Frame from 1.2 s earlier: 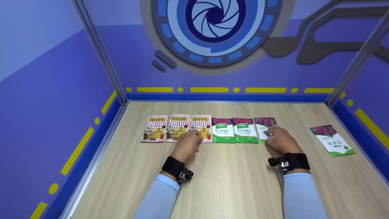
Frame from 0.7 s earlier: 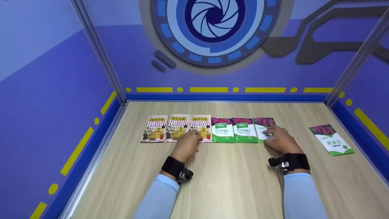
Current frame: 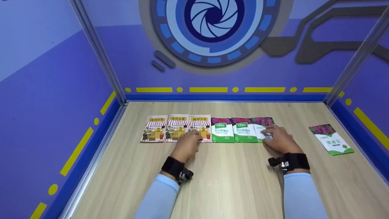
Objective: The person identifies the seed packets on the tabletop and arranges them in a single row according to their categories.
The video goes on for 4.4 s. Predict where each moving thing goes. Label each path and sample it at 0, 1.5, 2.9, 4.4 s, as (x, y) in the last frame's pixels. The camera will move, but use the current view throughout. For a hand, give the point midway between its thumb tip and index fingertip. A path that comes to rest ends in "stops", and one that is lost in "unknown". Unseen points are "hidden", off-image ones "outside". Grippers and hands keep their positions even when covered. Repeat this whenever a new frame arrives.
white-green seed packet with magenta flowers: (331, 139) (313, 134) (288, 129) (287, 129)
right hand: (265, 137) (309, 144) (287, 135) (285, 132)

